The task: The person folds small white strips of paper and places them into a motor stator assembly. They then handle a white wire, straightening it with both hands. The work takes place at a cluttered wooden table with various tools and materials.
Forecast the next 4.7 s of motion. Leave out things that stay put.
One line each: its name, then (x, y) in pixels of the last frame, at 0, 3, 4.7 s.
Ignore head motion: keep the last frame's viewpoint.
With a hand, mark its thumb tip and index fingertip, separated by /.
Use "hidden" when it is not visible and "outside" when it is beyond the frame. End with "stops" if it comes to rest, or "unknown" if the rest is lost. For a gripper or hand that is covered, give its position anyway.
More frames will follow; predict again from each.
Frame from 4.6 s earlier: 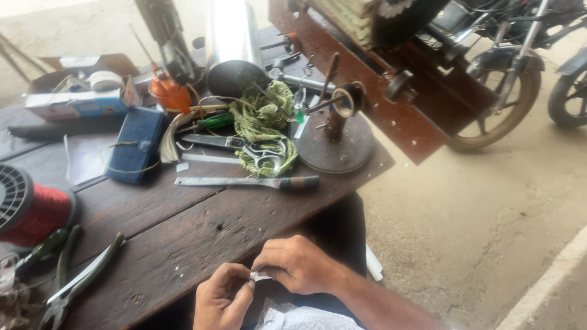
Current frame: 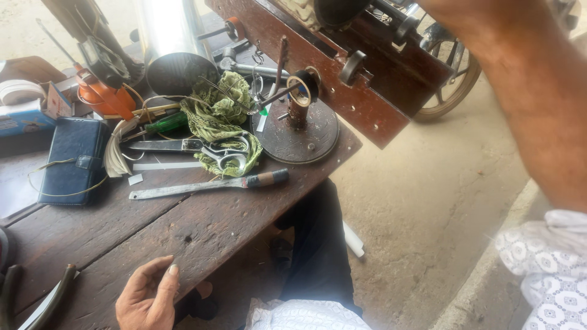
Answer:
motor stator on red-brown swivel stand: (353, 50) (343, 49) (308, 53)
right hand: outside (388, 18)/outside outside

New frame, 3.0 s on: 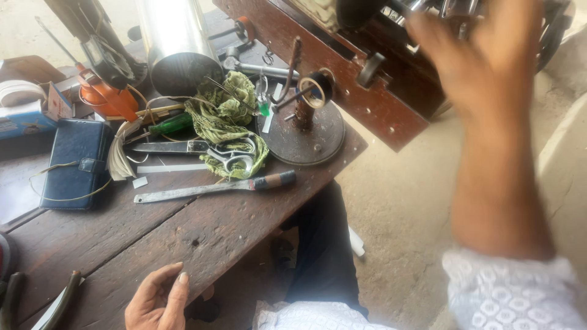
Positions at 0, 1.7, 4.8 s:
motor stator on red-brown swivel stand: (362, 53) (318, 54) (292, 40)
right hand: (415, 24)/outside outside (344, 101)/(352, 94)

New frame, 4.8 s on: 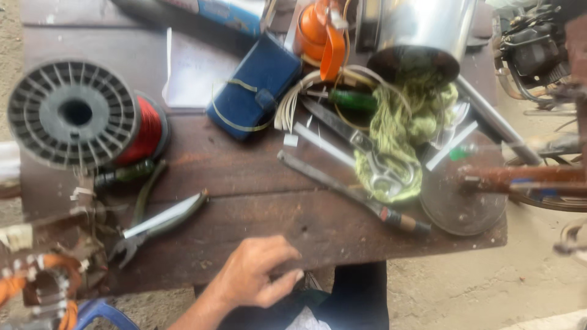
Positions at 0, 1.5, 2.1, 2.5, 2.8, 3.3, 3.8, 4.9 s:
motor stator on red-brown swivel stand: (564, 119) outside outside stops
thin white wire: hidden hidden (363, 115) (384, 242) outside outside outside outside
left hand: (296, 276)/(294, 261) (405, 146)/(415, 114) (374, 147)/(377, 144) (396, 249)/(390, 244) outside outside outside outside/(359, 322)
right hand: (585, 241)/outside outside outside outside outside outside outside outside

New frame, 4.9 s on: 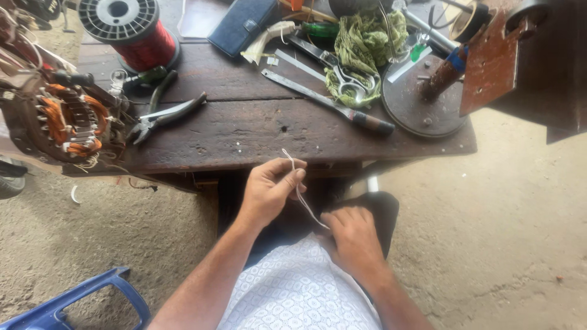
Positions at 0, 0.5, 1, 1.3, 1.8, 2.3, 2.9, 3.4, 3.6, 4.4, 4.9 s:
thin white wire: (307, 207) (319, 199) (321, 203) (325, 203) (322, 200) (327, 197) (325, 201) (320, 189) (319, 187) (331, 182) (331, 184)
left hand: (302, 172)/(305, 165) (294, 164)/(304, 162) (298, 174)/(302, 167) (295, 177)/(301, 173) (310, 190)/(316, 188) (316, 192)/(322, 191) (305, 190)/(307, 188) (265, 166)/(270, 160) (254, 165)/(256, 158) (274, 188)/(284, 190) (277, 201)/(276, 182)
right hand: (319, 235)/(324, 216) (327, 213)/(323, 206) (330, 206)/(327, 197) (334, 206)/(332, 196) (320, 203)/(322, 199) (329, 202)/(330, 200) (326, 205)/(329, 204) (338, 202)/(348, 177) (343, 211)/(349, 203) (357, 190)/(359, 187) (379, 190)/(374, 192)

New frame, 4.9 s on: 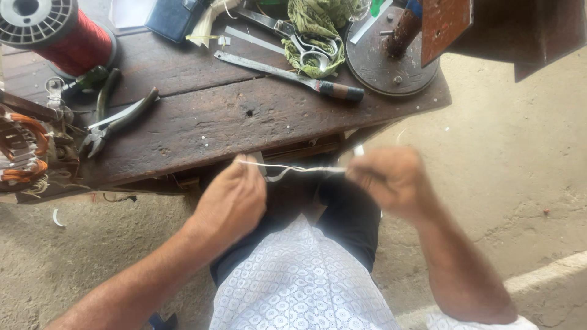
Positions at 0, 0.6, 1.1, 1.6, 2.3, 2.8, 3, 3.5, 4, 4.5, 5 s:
thin white wire: (303, 170) (315, 172) (300, 180) (319, 187) (314, 171) (333, 174) (326, 171) (308, 178) (292, 184) (305, 190) (318, 177)
left hand: (251, 195)/(246, 175) (298, 221)/(277, 174) (141, 177)/(206, 145) (206, 189)/(243, 211) (297, 228)/(309, 207) (300, 226)/(316, 209) (285, 222)/(304, 207) (291, 182)/(294, 153) (269, 179)/(278, 168) (237, 179)/(220, 132) (306, 220)/(299, 224)
right hand: (350, 169)/(346, 171) (365, 172)/(367, 170) (337, 187)/(337, 186) (361, 180)/(366, 177) (361, 163)/(365, 163) (363, 142)/(362, 142) (350, 150)/(353, 148) (336, 185)/(342, 179) (330, 184)/(325, 183) (335, 195)/(338, 187) (336, 161)/(334, 158)

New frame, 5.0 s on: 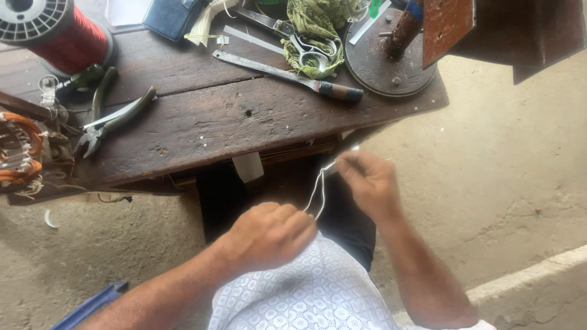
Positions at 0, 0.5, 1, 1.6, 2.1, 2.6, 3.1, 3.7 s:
thin white wire: (321, 176) (295, 180) (279, 180) (243, 247) (219, 277) (312, 144) (371, 199) (394, 201)
left hand: (310, 219)/(303, 224) (268, 172)/(272, 156) (272, 159)/(270, 139) (254, 197)/(300, 247) (271, 281)/(303, 312) (262, 210)/(292, 256) (350, 244)/(339, 267) (353, 228)/(356, 240)
right hand: (339, 160)/(337, 158) (320, 184)/(324, 183) (307, 208)/(296, 208) (298, 240)/(294, 250) (301, 253)/(281, 239) (359, 161)/(367, 141) (400, 143)/(405, 141) (445, 156)/(446, 150)

